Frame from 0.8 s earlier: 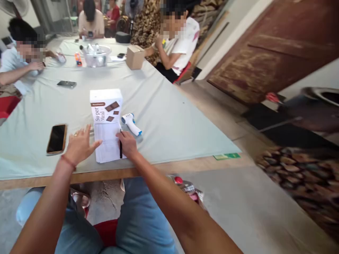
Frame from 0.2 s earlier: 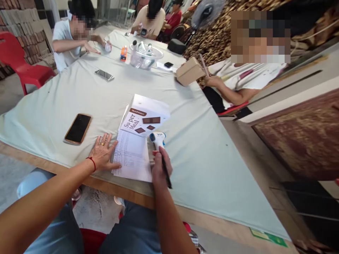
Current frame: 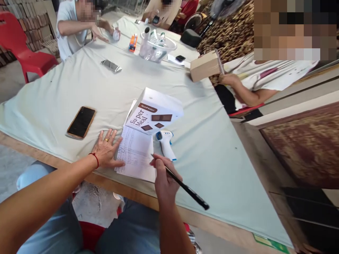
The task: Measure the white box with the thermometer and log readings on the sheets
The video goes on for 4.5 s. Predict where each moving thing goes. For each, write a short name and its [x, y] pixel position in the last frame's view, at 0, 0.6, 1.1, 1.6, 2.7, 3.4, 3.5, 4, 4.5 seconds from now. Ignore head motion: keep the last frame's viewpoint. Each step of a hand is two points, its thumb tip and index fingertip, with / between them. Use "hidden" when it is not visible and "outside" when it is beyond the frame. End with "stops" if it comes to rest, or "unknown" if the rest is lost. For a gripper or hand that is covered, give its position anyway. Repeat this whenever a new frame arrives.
black pen: [181, 183] [153, 177] [152, 176] [152, 176] [153, 176] [154, 176] [153, 176] [154, 176] [160, 184]
right hand: [157, 161]/[152, 158] [132, 167]/[131, 168] [131, 167]/[130, 168] [132, 167]/[131, 168] [133, 166]/[132, 168] [133, 166]/[132, 168] [133, 167]/[132, 168] [134, 167]/[133, 168] [141, 166]/[139, 167]

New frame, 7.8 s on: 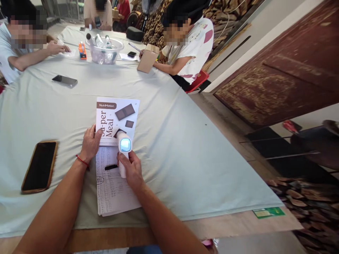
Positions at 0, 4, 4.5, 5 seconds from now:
black pen: [113, 167] hidden hidden outside
white and blue infrared thermometer: [124, 150] [164, 171] stops

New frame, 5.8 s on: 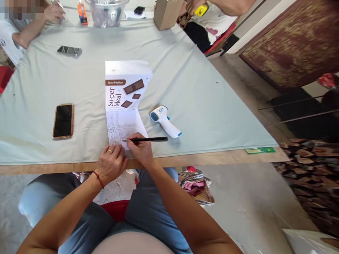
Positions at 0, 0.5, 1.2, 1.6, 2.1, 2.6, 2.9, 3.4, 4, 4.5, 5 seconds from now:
black pen: [146, 140] [141, 142] [141, 142] [141, 142] [143, 142] [142, 142] [142, 142] [142, 141] [139, 134] [118, 121] [118, 121]
white and blue infrared thermometer: [165, 121] [165, 121] [165, 121] [165, 121] [165, 121] [165, 121] [165, 121] [165, 121] [165, 121] [165, 121] [156, 114]
right hand: [127, 140]/[127, 142] [125, 141]/[126, 143] [126, 142]/[127, 144] [126, 142]/[127, 144] [127, 141]/[128, 143] [127, 141]/[128, 143] [127, 142]/[128, 144] [128, 141]/[129, 143] [140, 129]/[141, 120] [142, 127]/[143, 118] [153, 120]/[155, 116]

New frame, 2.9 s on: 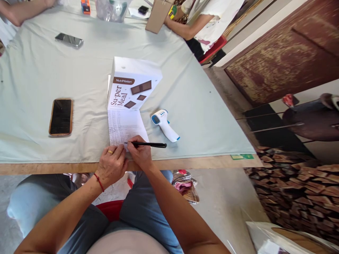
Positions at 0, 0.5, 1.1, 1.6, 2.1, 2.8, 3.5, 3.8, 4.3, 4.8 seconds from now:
black pen: [146, 144] [146, 143] [141, 135] [120, 121] stops
white and blue infrared thermometer: [164, 125] [164, 125] [164, 125] [164, 125] [158, 117] [143, 86] [142, 88] [148, 89] [179, 136] [159, 131]
right hand: [128, 143]/[129, 145] [130, 142]/[130, 144] [142, 130]/[143, 122] [143, 129]/[144, 120] [155, 122]/[156, 118] [142, 90]/[136, 98] [141, 89]/[131, 96] [145, 93]/[137, 99] [177, 139]/[167, 133] [156, 135]/[161, 128]

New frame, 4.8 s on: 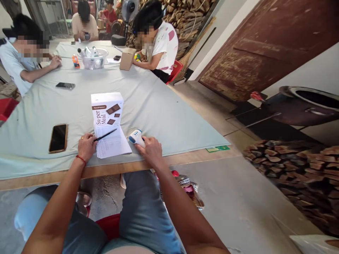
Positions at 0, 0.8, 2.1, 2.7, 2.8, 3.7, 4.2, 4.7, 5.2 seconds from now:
black pen: [105, 135] [131, 148] [121, 152] [121, 152] [121, 152] [121, 151] [123, 152] [116, 154] [114, 154]
left hand: [95, 142]/[96, 139] [110, 169]/[109, 159] [110, 170]/[112, 161] [110, 170]/[111, 160] [110, 170]/[111, 160] [111, 170]/[111, 161] [111, 170]/[110, 161] [102, 151]/[101, 143] [100, 124]/[97, 118]
right hand: [136, 144]/[140, 137] [121, 145]/[120, 145] [111, 153]/[112, 155] [112, 153]/[113, 155] [112, 153]/[113, 155] [113, 153]/[114, 154] [115, 151]/[115, 153] [125, 148]/[117, 140] [131, 147]/[133, 142]

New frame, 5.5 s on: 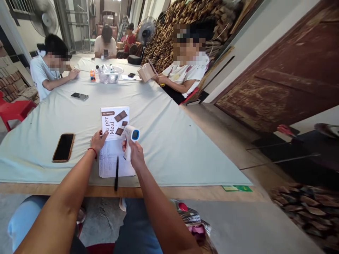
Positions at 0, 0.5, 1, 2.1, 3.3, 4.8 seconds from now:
black pen: [117, 174] [117, 174] [117, 174] [117, 174] [136, 176] [129, 177]
white and blue infrared thermometer: [130, 139] [126, 129] [125, 130] [150, 168] [148, 174] [148, 174]
left hand: [106, 133]/[105, 133] [106, 135]/[105, 134] [107, 136]/[105, 134] [108, 138]/[105, 132] [109, 174]/[100, 156] [109, 174]/[101, 156]
right hand: [129, 138]/[123, 143] [123, 130]/[121, 134] [122, 132]/[121, 136] [147, 171]/[146, 166] [124, 172]/[126, 172] [117, 175]/[118, 176]

